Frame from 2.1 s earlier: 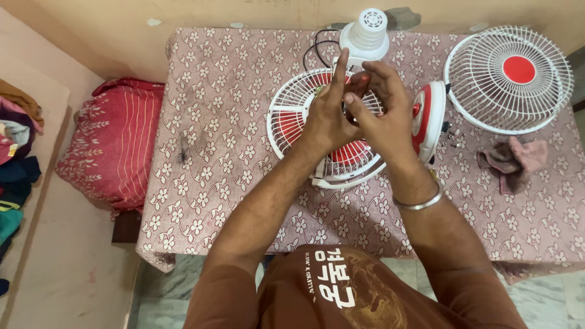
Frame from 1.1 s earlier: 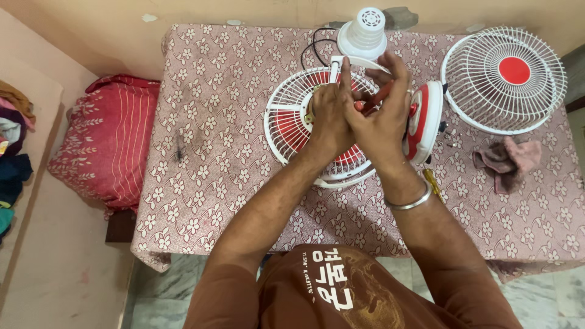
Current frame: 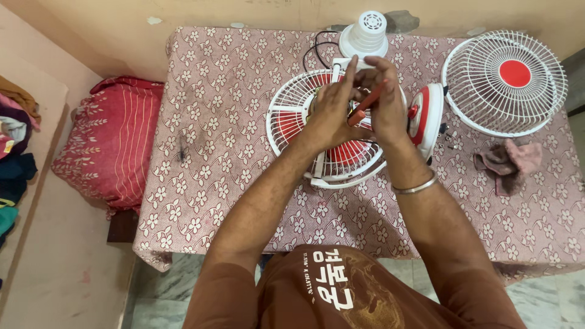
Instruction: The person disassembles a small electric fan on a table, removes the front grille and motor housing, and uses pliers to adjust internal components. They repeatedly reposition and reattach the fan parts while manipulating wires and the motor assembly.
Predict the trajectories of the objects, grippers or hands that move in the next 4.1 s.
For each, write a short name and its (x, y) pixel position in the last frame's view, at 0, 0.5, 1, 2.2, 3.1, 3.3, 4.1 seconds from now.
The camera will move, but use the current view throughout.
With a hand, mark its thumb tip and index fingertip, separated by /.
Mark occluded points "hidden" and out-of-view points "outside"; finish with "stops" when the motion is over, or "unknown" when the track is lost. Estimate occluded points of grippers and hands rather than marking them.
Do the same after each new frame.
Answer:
red-handled pliers: (362, 106) (352, 103) (347, 104) (347, 99) (362, 89) (346, 99) (361, 97)
left hand: (373, 139)/(353, 59) (366, 116)/(364, 74) (366, 113)/(356, 68) (364, 132)/(354, 89) (373, 128)/(361, 87) (370, 132)/(363, 93) (359, 127)/(358, 93)
right hand: (392, 86)/(370, 64) (377, 74)/(365, 81) (376, 70)/(363, 75) (355, 86)/(358, 63) (346, 85)/(375, 48) (350, 97)/(348, 76) (353, 103)/(380, 49)

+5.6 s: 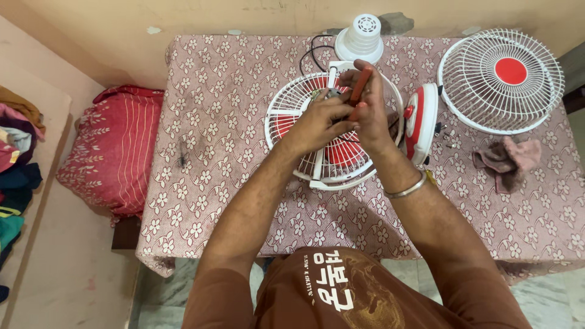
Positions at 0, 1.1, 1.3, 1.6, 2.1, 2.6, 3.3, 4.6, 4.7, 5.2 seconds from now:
red-handled pliers: (356, 95) (360, 99) (356, 95) (355, 94) (371, 93) (355, 90) (359, 98) (374, 111) (380, 114) (376, 173)
left hand: (357, 129)/(364, 113) (336, 113)/(337, 107) (337, 119)/(338, 97) (360, 124)/(338, 55) (379, 106)/(387, 76) (384, 118)/(363, 45) (380, 118)/(366, 57) (284, 157)/(261, 144) (281, 166)/(259, 155) (283, 168)/(287, 165)
right hand: (365, 109)/(358, 63) (330, 108)/(375, 70) (344, 107)/(367, 64) (363, 87)/(352, 74) (364, 88)/(350, 85) (343, 112)/(344, 87) (338, 108)/(357, 77) (374, 114)/(397, 79) (380, 110)/(408, 83) (360, 177)/(368, 154)

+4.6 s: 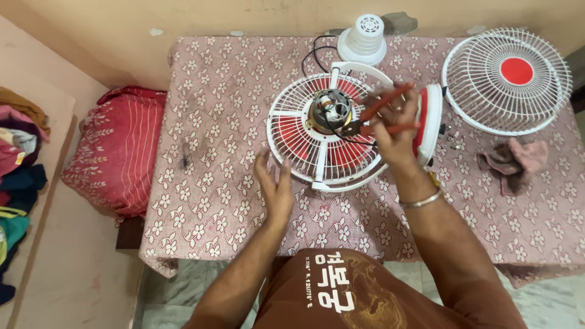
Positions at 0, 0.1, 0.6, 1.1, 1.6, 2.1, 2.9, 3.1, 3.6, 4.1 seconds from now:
red-handled pliers: (377, 116) (383, 119) (379, 178) (382, 184) (372, 182) (367, 179) (366, 178) (367, 179) stops
left hand: (286, 161)/(263, 148) (283, 170)/(262, 159) (285, 172)/(290, 168) (279, 172)/(285, 168) (270, 177)/(291, 165) (291, 140)/(319, 129) (285, 129)/(331, 122) (289, 132)/(331, 122) (299, 129)/(328, 121) (312, 165)/(320, 160)
right hand: (376, 119)/(400, 84) (383, 115)/(411, 88) (363, 182)/(370, 159) (352, 191)/(366, 174) (341, 188)/(357, 170) (338, 186)/(356, 165) (338, 182)/(357, 163) (338, 182)/(357, 163) (338, 183)/(358, 165) (340, 185)/(361, 167)

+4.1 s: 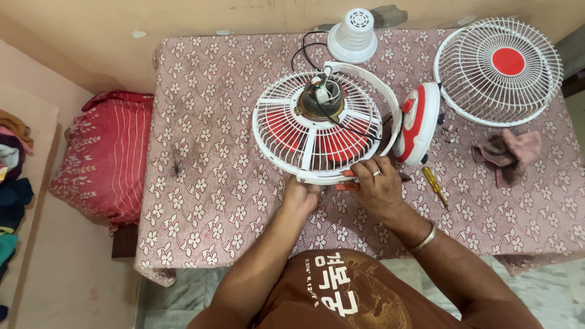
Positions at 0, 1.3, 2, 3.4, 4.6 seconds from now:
red-handled pliers: (366, 180) (354, 210) (471, 142) (412, 203) (409, 187)
left hand: (306, 163)/(314, 157) (338, 202)/(345, 177) (279, 174)/(274, 155) (274, 166)/(265, 149) (322, 167)/(317, 142)
right hand: (336, 183)/(356, 164) (346, 209)/(352, 192) (460, 149)/(469, 133) (406, 194)/(414, 190) (404, 177)/(406, 175)

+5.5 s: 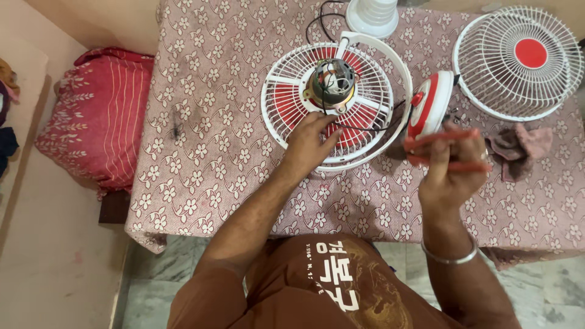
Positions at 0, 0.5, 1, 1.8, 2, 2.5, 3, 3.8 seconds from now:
red-handled pliers: (433, 151) (381, 95) (368, 85) (365, 87) (369, 83) (368, 72) (360, 80) (360, 86)
white and red fan body with motor: (336, 101) (340, 106) (340, 113) stops
left hand: (341, 133)/(334, 118) (341, 120)/(335, 107) (359, 63)/(365, 35) (359, 74)/(364, 52) (359, 83)/(361, 64) (372, 105)/(361, 40) (378, 107)/(363, 52) (380, 96)/(379, 75)
right hand: (441, 136)/(442, 122) (406, 70)/(395, 62) (393, 63)/(376, 61) (402, 53)/(412, 42) (401, 47)/(411, 36) (357, 84)/(381, 30) (364, 84)/(391, 33) (369, 55)/(376, 28)

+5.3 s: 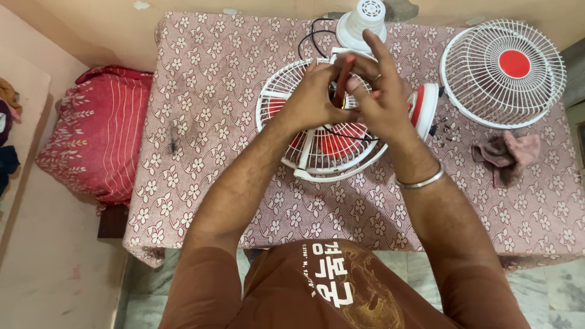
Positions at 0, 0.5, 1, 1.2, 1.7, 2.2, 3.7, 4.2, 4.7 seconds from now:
red-handled pliers: (344, 84) (352, 95) (348, 93) (349, 94) (353, 94) (368, 88) (510, 96) (497, 141) (495, 140)
left hand: (356, 119)/(352, 78) (365, 108)/(365, 92) (362, 93)/(355, 106) (363, 91)/(352, 107) (363, 107)/(360, 98) (355, 124)/(357, 88) (302, 136)/(281, 109) stops
right hand: (351, 83)/(369, 35) (381, 70)/(367, 42) (381, 62)/(362, 47) (380, 63)/(362, 49) (383, 61)/(363, 49) (340, 92)/(372, 65) (543, 80)/(561, 86) (513, 125)/(547, 148) (507, 121)/(548, 147)

